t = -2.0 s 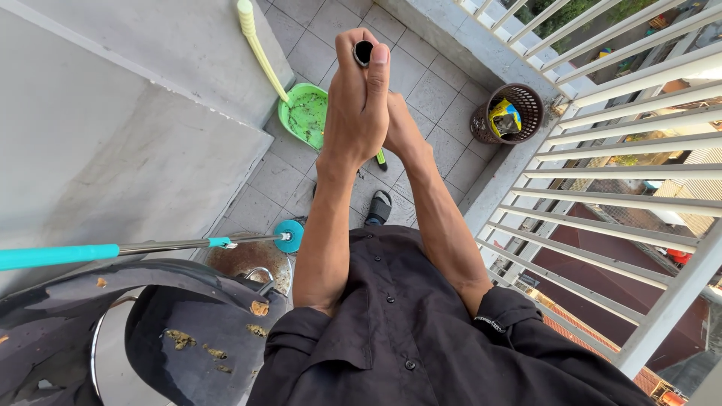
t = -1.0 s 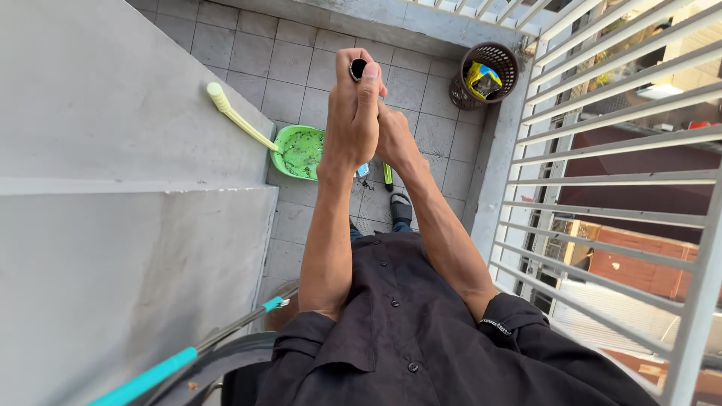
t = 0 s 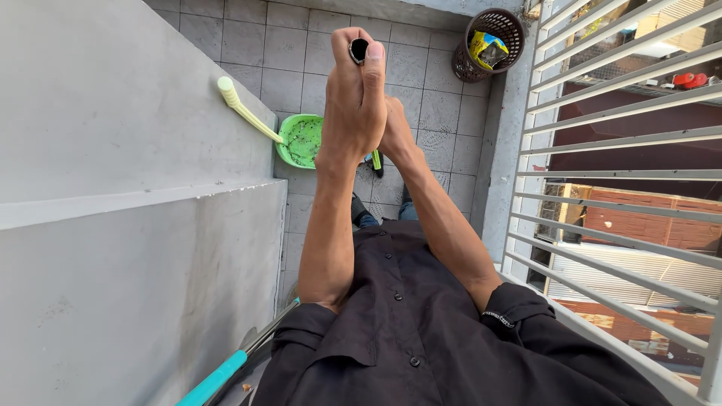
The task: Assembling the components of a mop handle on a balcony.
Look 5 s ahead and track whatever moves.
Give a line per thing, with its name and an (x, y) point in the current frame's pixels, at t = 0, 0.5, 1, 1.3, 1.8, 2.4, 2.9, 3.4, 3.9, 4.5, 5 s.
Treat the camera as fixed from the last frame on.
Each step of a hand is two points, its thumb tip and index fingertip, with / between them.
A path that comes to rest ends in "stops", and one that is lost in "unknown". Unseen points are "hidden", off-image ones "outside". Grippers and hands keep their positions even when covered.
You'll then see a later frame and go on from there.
broom with beige handle and green head: (359, 51) (347, 45) (339, 46) (336, 47) (354, 46) (403, 47) (414, 59) (388, 53) (350, 45) (328, 46) (328, 48)
bunch of small wrappers and packets: hidden hidden hidden hidden hidden (343, 137) (294, 151) stops
left hand: (372, 49)/(370, 49) (355, 43)/(355, 43) (345, 42)/(341, 39) (342, 46)/(340, 42) (365, 48)/(362, 44) (431, 55)/(425, 54) (446, 64)/(440, 66) (412, 53)/(412, 58) (359, 47)/(358, 48) (327, 47)/(330, 43) (329, 48)/(330, 43)
right hand: (355, 117)/(364, 107) (345, 115)/(357, 110) (336, 112)/(344, 106) (332, 109)/(336, 100) (339, 115)/(344, 95) (380, 116)/(385, 114) (396, 125)/(401, 112) (373, 121)/(380, 100) (340, 118)/(349, 108) (326, 117)/(336, 109) (326, 119)/(337, 112)

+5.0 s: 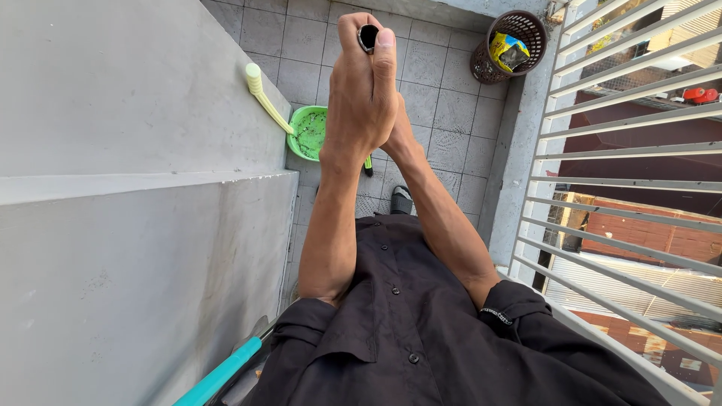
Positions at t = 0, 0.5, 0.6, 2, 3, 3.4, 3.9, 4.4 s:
broom with beige handle and green head: (368, 37) (362, 36) (360, 35) (383, 50) (372, 52) (362, 45) (361, 44) (379, 41)
left hand: (382, 35)/(378, 31) (376, 37)/(373, 30) (372, 35)/(370, 31) (402, 58)/(398, 53) (386, 50)/(384, 51) (374, 42)/(371, 44) (375, 42)/(366, 37) (396, 39)/(390, 37)
right hand: (354, 111)/(365, 104) (351, 109)/(359, 109) (351, 108)/(360, 104) (366, 113)/(374, 112) (364, 113)/(372, 100) (349, 106)/(356, 101) (343, 98)/(348, 85) (357, 98)/(361, 84)

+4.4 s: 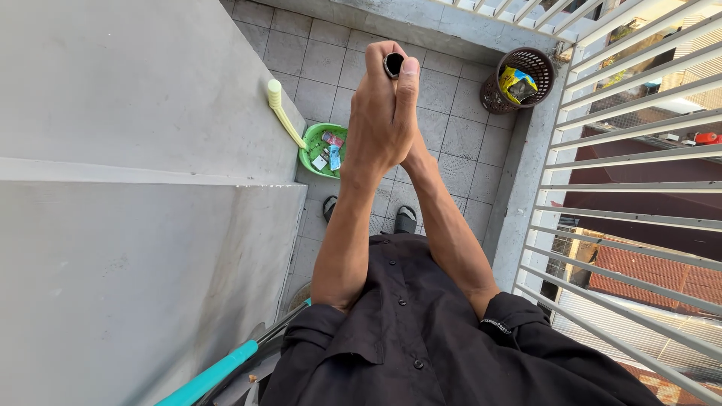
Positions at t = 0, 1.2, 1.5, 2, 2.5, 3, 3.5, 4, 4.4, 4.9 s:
broom with beige handle and green head: (394, 64) (368, 80) (357, 79) (355, 78) (365, 80) (369, 71) (382, 64) (384, 60) (392, 63) (389, 63)
left hand: (408, 62)/(403, 60) (383, 80)/(379, 79) (371, 79)/(366, 79) (369, 78)/(365, 78) (378, 81)/(372, 76) (380, 71)/(381, 71) (389, 61)/(394, 67) (389, 57)/(391, 60) (399, 61)/(396, 59) (396, 63)/(393, 60)
right hand: (370, 115)/(374, 103) (366, 136)/(372, 130) (356, 127)/(357, 107) (353, 124)/(352, 118) (356, 130)/(355, 120) (364, 138)/(371, 127) (368, 132)/(375, 116) (360, 124)/(370, 122) (351, 106)/(366, 91) (352, 103)/(361, 97)

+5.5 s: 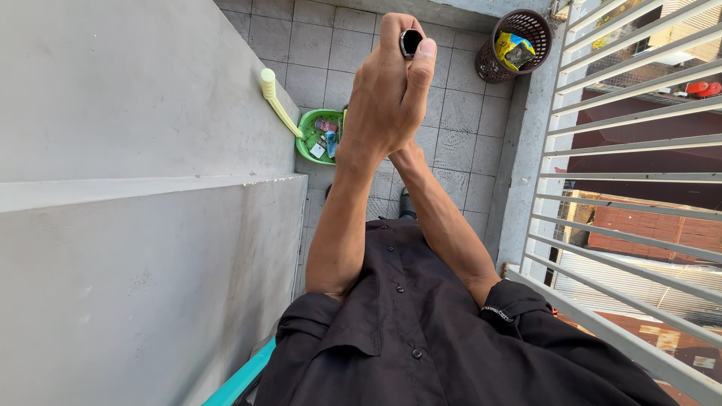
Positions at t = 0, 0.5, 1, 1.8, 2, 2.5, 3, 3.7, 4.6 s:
broom with beige handle and green head: (411, 43) (409, 42) (396, 39) (395, 23) (384, 17) (364, 8) (358, 5) (373, 1) (430, 25)
left hand: (424, 44)/(417, 37) (427, 45)/(423, 40) (410, 41)/(411, 44) (408, 19)/(403, 25) (395, 12)/(391, 18) (370, 5)/(369, 8) (362, 0)/(361, 2) (381, 1)/outside (454, 55)/(430, 14)
right hand: (363, 89)/(370, 82) (371, 92)/(379, 75) (373, 112)/(382, 102) (365, 95)/(377, 73) (355, 90)/(369, 69) (326, 81)/(338, 63) (323, 84)/(335, 68) (331, 87)/(340, 70) (385, 96)/(390, 89)

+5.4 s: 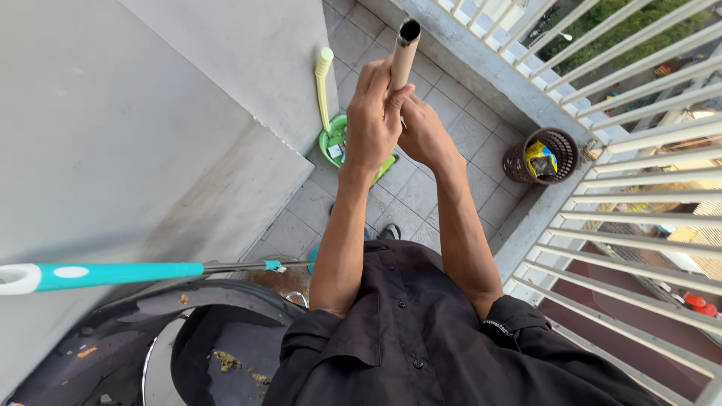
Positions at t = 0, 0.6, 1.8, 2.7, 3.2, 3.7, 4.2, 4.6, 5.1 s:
broom with beige handle and green head: (400, 70) (376, 61) (367, 180) (320, 219) (290, 214) (264, 197) (255, 191) (249, 183) (238, 175)
left hand: (410, 83)/(401, 60) (382, 62)/(374, 34) (350, 128)/(326, 108) (279, 170)/(248, 159) (241, 176)/(216, 166) (210, 167)/(183, 152) (193, 153)/(156, 141) (192, 160)/(147, 153) (277, 204)/(262, 194)
right hand: (389, 118)/(387, 104) (371, 93)/(365, 75) (350, 135)/(333, 124) (287, 176)/(266, 172) (253, 180)/(232, 177) (225, 171)/(209, 167) (206, 162)/(176, 146) (214, 161)/(186, 130) (300, 182)/(289, 158)

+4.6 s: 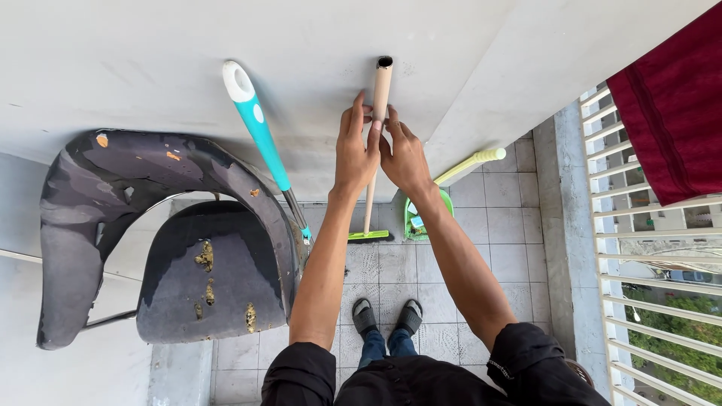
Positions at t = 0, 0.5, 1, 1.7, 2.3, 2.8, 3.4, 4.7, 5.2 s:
green long-handled dustpan: (420, 217) (420, 217) (420, 217) (420, 217) (420, 217) (484, 191) (484, 191) (561, 272) (630, 304)
bunch of small wrappers and packets: (416, 220) (416, 220) (416, 220) (416, 220) (416, 220) (416, 220) (484, 197) (558, 275) (626, 305)
left hand: (377, 123)/(363, 92) (398, 206)/(396, 189) (467, 238)/(459, 211) (522, 206)/(506, 179) (502, 176)/(494, 154) (498, 171)/(487, 152) (496, 177)/(490, 157) (573, 232)/(584, 217) (652, 277)/(658, 256)
right hand: (382, 137)/(392, 103) (419, 208)/(432, 187) (484, 236)/(511, 210) (538, 203)/(564, 170) (502, 176)/(526, 145) (491, 166)/(508, 143) (495, 169)/(498, 153) (590, 234)/(604, 217) (659, 278)/(686, 262)

